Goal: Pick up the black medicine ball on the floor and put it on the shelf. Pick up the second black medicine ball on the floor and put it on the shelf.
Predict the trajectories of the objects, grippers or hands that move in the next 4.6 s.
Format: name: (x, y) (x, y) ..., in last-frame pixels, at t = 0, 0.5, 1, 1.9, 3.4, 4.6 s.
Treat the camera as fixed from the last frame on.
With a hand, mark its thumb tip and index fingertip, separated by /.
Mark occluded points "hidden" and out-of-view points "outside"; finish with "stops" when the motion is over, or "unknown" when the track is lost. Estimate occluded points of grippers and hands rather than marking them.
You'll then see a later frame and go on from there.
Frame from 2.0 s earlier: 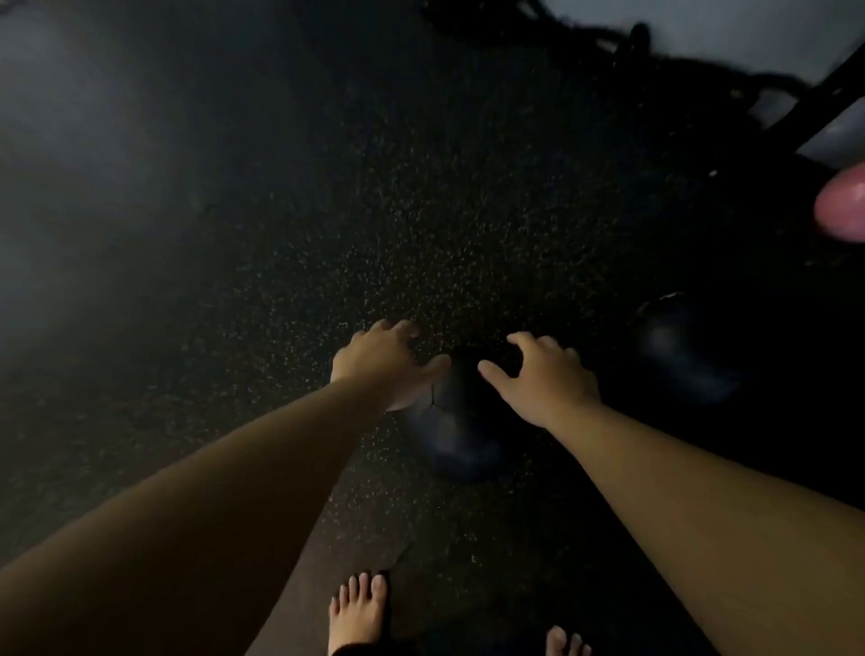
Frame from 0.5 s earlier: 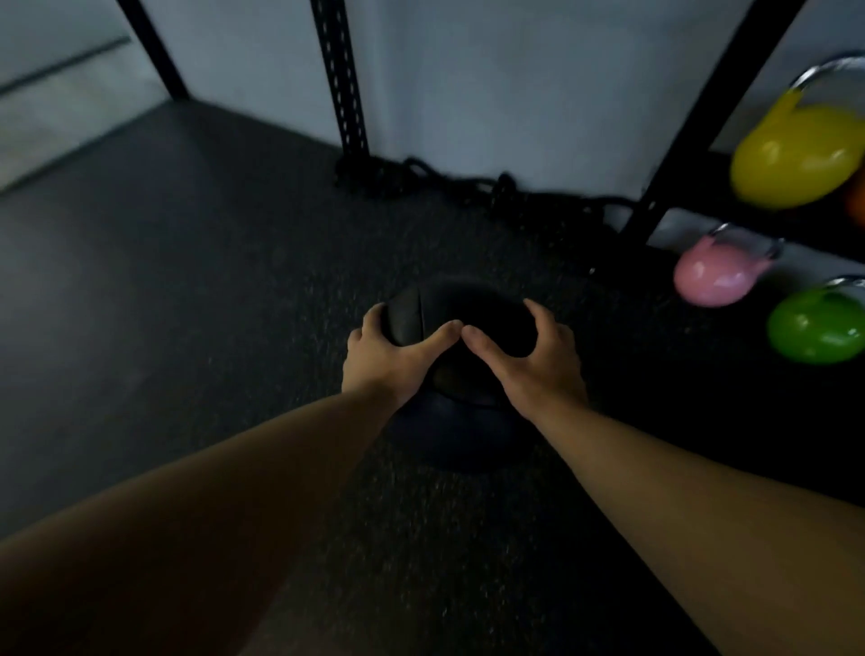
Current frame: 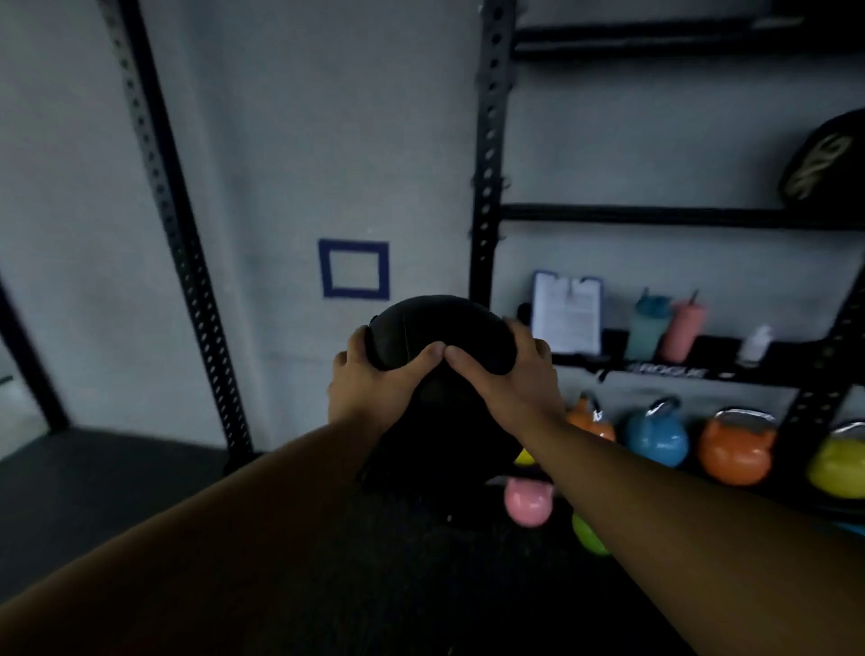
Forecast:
plain black medicine ball: (441, 390) outside (755, 137) (577, 160) (592, 134) (592, 134)
left hand: (438, 340)/(376, 323) outside/(696, 73) (767, 86)/(661, 94) (582, 133)/(536, 127) (622, 207)/(584, 205) (481, 522)/(440, 502)
right hand: (454, 349)/(501, 316) outside (775, 95)/(805, 78) (588, 124)/(594, 123) (656, 208)/(668, 222) (569, 531)/(587, 528)

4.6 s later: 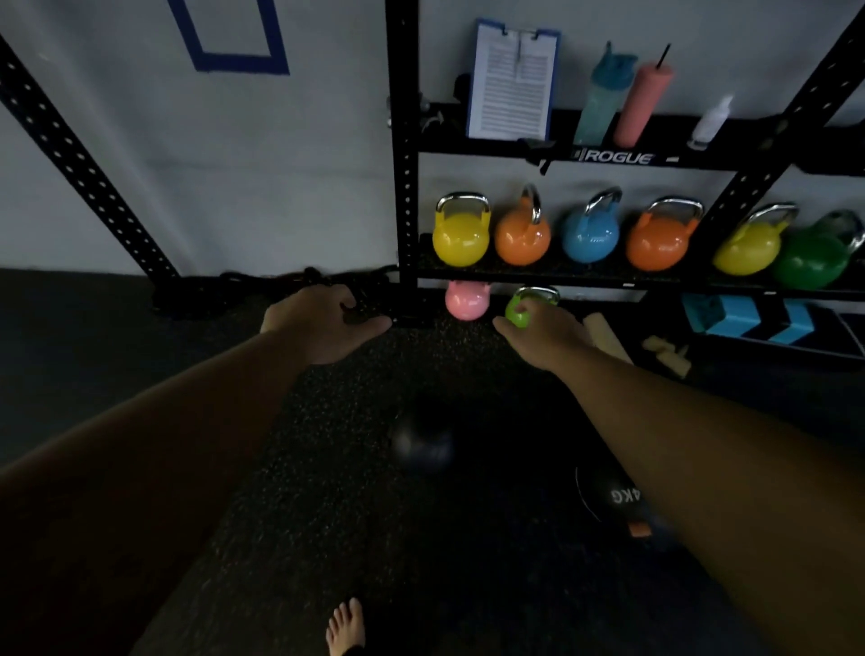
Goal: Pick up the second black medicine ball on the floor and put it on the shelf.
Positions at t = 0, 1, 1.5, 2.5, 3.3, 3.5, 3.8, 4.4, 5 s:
plain black medicine ball: (426, 431) (426, 431) (420, 429) (448, 337) outside outside outside outside outside
left hand: (395, 319)/(356, 303) (416, 418)/(393, 407) (414, 409)/(400, 415) (437, 311)/(427, 313) outside outside outside outside outside
right hand: (491, 319)/(510, 315) (425, 421)/(450, 412) (421, 417)/(452, 405) (458, 319)/(490, 302) outside outside outside outside outside

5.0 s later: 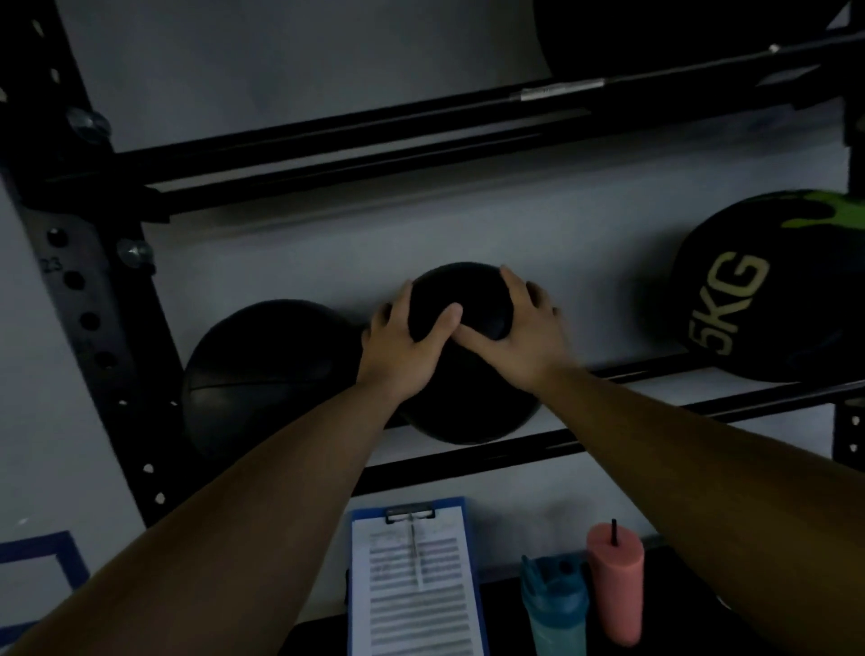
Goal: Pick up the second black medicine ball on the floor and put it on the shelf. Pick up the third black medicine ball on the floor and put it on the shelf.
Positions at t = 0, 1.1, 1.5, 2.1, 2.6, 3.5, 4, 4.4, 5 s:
left hand: (459, 300)/(410, 276) (413, 637)/(391, 460) unknown
right hand: (457, 324)/(504, 268) (683, 638)/(794, 479) unknown

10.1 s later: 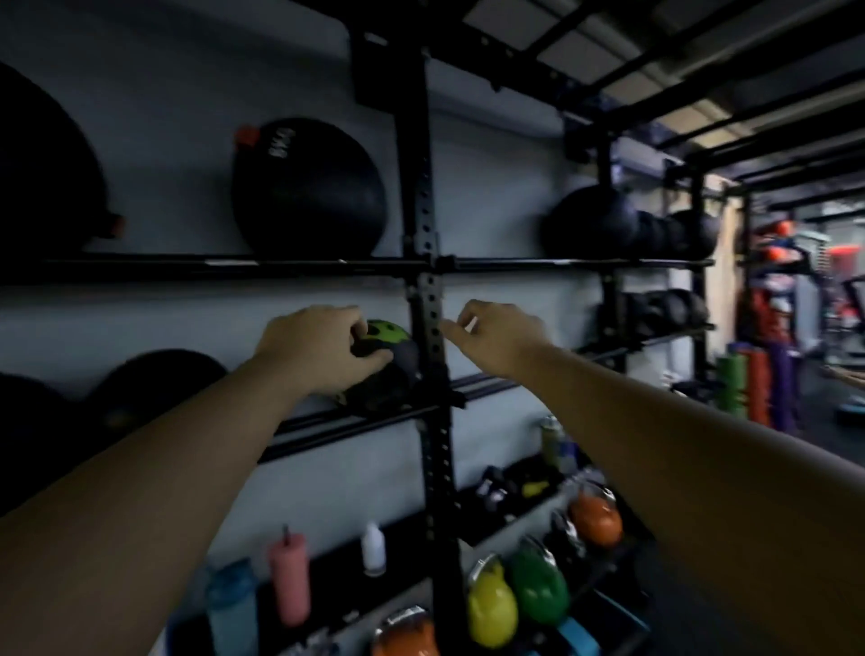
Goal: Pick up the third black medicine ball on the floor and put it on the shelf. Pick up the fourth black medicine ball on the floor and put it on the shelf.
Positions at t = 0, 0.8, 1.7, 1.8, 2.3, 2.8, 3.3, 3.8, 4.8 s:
black 2KG medicine ball with purple tab: hidden outside outside outside outside outside outside outside (628, 373)
left hand: (412, 360)/(378, 345) outside outside outside outside outside outside outside (586, 343)/(559, 350)
right hand: (451, 326)/(470, 336) outside outside outside outside outside outside outside (645, 355)/(637, 345)

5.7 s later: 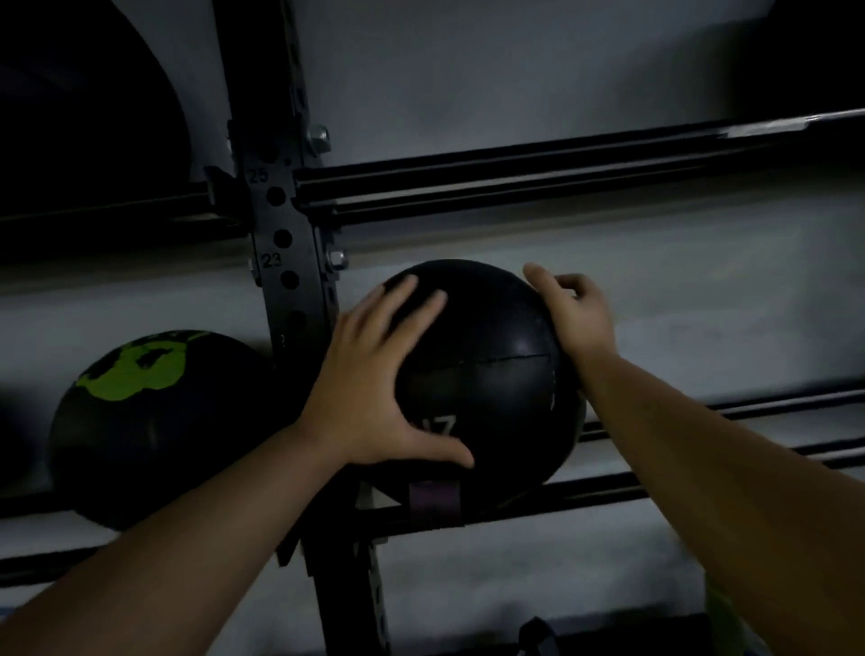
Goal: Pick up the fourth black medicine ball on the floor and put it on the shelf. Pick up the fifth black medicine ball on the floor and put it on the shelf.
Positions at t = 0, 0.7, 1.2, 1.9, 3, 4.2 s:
black 2KG medicine ball with purple tab: (457, 388) (483, 390) (430, 424) hidden hidden hidden
left hand: (471, 445)/(438, 294) (522, 400)/(467, 310) outside/(660, 580) unknown
right hand: (528, 269)/(540, 286) (593, 353)/(599, 343) outside unknown

